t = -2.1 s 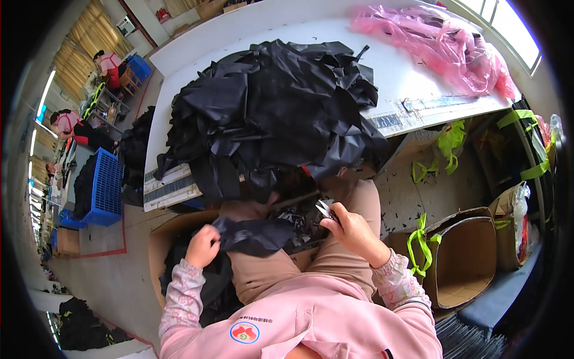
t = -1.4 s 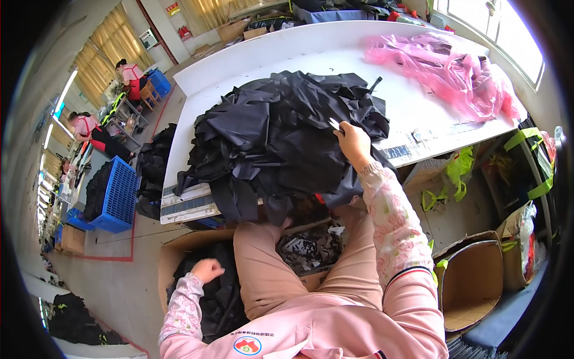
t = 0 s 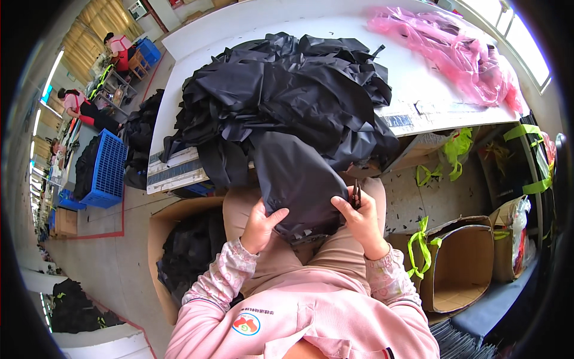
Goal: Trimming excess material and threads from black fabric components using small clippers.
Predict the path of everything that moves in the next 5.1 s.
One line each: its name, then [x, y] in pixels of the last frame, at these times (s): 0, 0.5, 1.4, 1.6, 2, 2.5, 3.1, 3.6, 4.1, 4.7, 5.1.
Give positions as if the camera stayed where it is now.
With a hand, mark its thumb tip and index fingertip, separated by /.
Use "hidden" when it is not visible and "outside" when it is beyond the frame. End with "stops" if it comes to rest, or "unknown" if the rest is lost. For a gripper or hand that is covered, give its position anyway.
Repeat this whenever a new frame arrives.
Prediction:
small metal thread clippers: [356, 195] [377, 188] [325, 212] [327, 212] [328, 210] [332, 198] [320, 200] [302, 217] [306, 217] [308, 219] [315, 217]
black fabric piece: [298, 184] [309, 195] [305, 207] [296, 216] [301, 223] [305, 224] [296, 210] [295, 203] [297, 204] [300, 208] [300, 221]
left hand: [288, 210]/[289, 196] [280, 202]/[265, 174] [288, 210]/[291, 203] [290, 208]/[294, 206] [298, 217]/[300, 204] [299, 228]/[302, 219] [291, 215]/[291, 209] [292, 218]/[290, 212] [295, 221]/[294, 216] [296, 226]/[296, 220] [297, 231]/[300, 223]
right hand: [334, 198]/[339, 202] [354, 189]/[359, 186] [310, 211]/[314, 205] [311, 212]/[315, 207] [310, 212]/[317, 210] [308, 215]/[311, 209] [314, 213]/[320, 209] [295, 229]/[307, 229] [298, 228]/[311, 228] [301, 228]/[313, 230] [312, 229]/[323, 231]

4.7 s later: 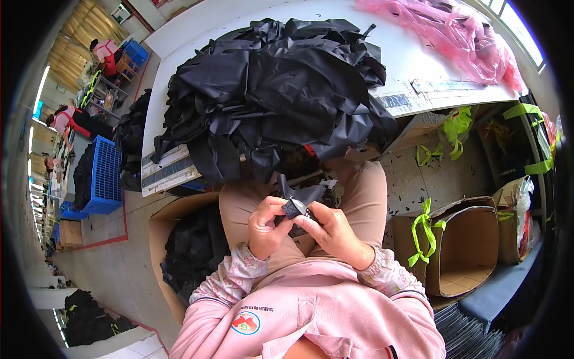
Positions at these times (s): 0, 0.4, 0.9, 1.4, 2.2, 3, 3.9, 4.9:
small metal thread clippers: [305, 211] [312, 209] [312, 218] [314, 222] [313, 241] [313, 221] [312, 217] [334, 133]
black fabric piece: [295, 201] [296, 215] [303, 229] [302, 237] [299, 257] [291, 230] [301, 222] hidden
black fabric piece: hidden hidden hidden hidden hidden hidden [309, 108] [296, 99]
left hand: [293, 219]/[292, 213] [294, 224]/[296, 216] [296, 233]/[298, 227] [290, 238]/[293, 234] [287, 255]/[288, 253] [295, 221]/[298, 216] [298, 221]/[295, 215] [225, 230]/[220, 221]
right hand: [298, 221]/[311, 222] [309, 222]/[321, 223] [309, 233]/[329, 223] [315, 237]/[331, 227] [313, 256]/[321, 239] [310, 236]/[327, 224] [309, 229]/[327, 223] [316, 137]/[327, 144]

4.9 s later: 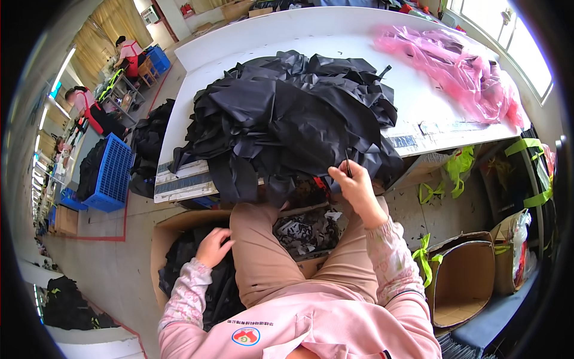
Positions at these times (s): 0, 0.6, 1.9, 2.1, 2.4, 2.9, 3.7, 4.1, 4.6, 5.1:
small metal thread clippers: [348, 168] hidden [357, 222] [374, 216] [378, 208] [335, 240] [338, 236] [334, 230] [344, 232] [328, 215]
black fabric piece: [318, 135] [307, 248] [317, 207] [325, 199] [325, 217] [326, 225] [315, 235] [308, 238] [316, 234] [302, 241]
left hand: [234, 247]/[229, 238] [312, 279]/[327, 263] [314, 244]/[317, 230] [298, 227]/[297, 219] [292, 224]/[287, 212] [299, 229]/[298, 205] [305, 232]/[309, 231] [305, 237]/[309, 226] [316, 248]/[317, 239] [302, 241]/[300, 235]
right hand: [332, 171]/[341, 178] [333, 260]/[331, 251] [330, 222]/[340, 223] [347, 213]/[364, 215] [353, 210]/[372, 216] [323, 233]/[330, 216] [321, 239]/[326, 234] [318, 231]/[326, 230] [325, 234]/[332, 235] [308, 232]/[311, 221]

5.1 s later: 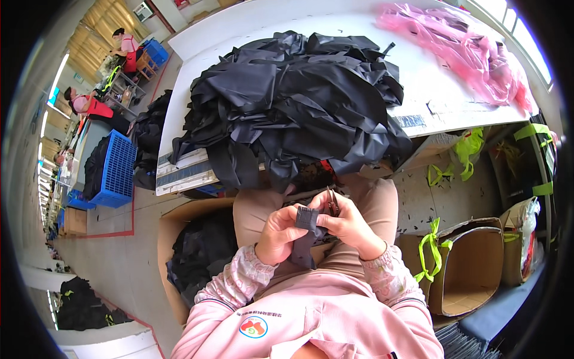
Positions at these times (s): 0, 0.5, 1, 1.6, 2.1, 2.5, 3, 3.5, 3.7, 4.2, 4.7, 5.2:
small metal thread clippers: [333, 203] [314, 224] [310, 225] [313, 225] [323, 222] [328, 229] [327, 226] [327, 230] [328, 230] [330, 231] [331, 247] [328, 250]
black fabric piece: [305, 233] [294, 205] [296, 210] [301, 212] [311, 219] [313, 225] [314, 226] [316, 227] [316, 227] [317, 233] [312, 255] [311, 262]
left hand: [306, 232]/[304, 226] [296, 219]/[292, 214] [300, 225]/[297, 219] [303, 229]/[300, 224] [304, 233]/[303, 228] [306, 239]/[306, 233] [308, 239]/[308, 232] [311, 243]/[312, 234] [311, 243]/[313, 235] [313, 247]/[315, 241] [301, 253]/[308, 251] [304, 261]/[309, 260]
right hand: [313, 222]/[315, 210] [311, 235]/[314, 239] [302, 235]/[311, 234] [305, 234]/[317, 237] [319, 232]/[330, 237] [322, 245]/[339, 237] stops

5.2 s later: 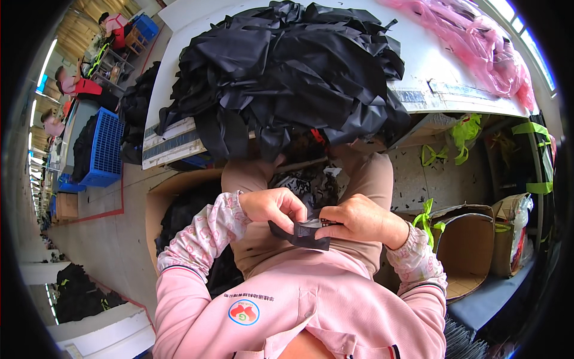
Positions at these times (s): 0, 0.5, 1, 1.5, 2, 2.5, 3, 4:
small metal thread clippers: [321, 223] [325, 216] [322, 204] [321, 201] [330, 192] [361, 134] [344, 143] [379, 142]
black fabric piece: [302, 235] [304, 233] [310, 194] [309, 193] [297, 192] [197, 239] hidden hidden
black fabric piece: hidden hidden hidden hidden hidden [336, 85] [326, 93] [323, 99]
left hand: [295, 234]/[300, 233] [296, 234]/[300, 231] [304, 200]/[309, 193] [306, 204]/[309, 196] [290, 197]/[287, 192] [209, 271]/[201, 265] [266, 180]/[261, 159] [287, 133]/[297, 117]
right hand: [321, 239]/[330, 222] [327, 233]/[338, 218] [315, 213]/[332, 203] [314, 215]/[328, 201] [325, 205]/[341, 197] [348, 132]/[356, 130] [324, 147]/[334, 154] [373, 134]/[378, 135]

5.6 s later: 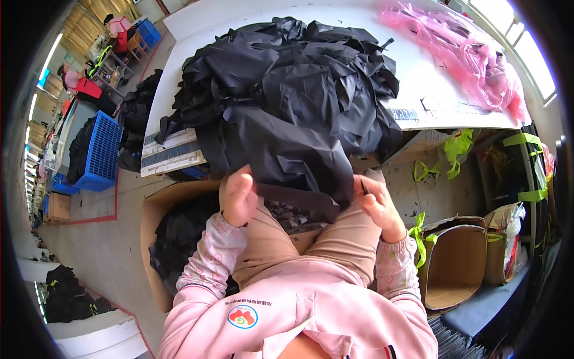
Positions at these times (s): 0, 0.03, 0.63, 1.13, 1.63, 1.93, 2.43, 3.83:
small metal thread clippers: [364, 188] [366, 188] [372, 192] [382, 187] [378, 189] [344, 214] [322, 205] [331, 204]
black fabric piece: [296, 166] [293, 160] [301, 165] [307, 173] [319, 200] [314, 188] [313, 189] [307, 218]
left hand: [252, 179]/[267, 167] [247, 179]/[266, 163] [284, 188]/[281, 174] [288, 195]/[279, 184] [289, 197]/[278, 186] [296, 201]/[281, 172] [296, 209]/[298, 192] [299, 215]/[301, 207]
right hand: [366, 201]/[342, 182] [364, 200]/[343, 180] [347, 191]/[352, 191] [363, 185]/[370, 197] [361, 186]/[362, 194] [325, 201]/[333, 179] [308, 204]/[313, 197] [314, 206]/[320, 206]

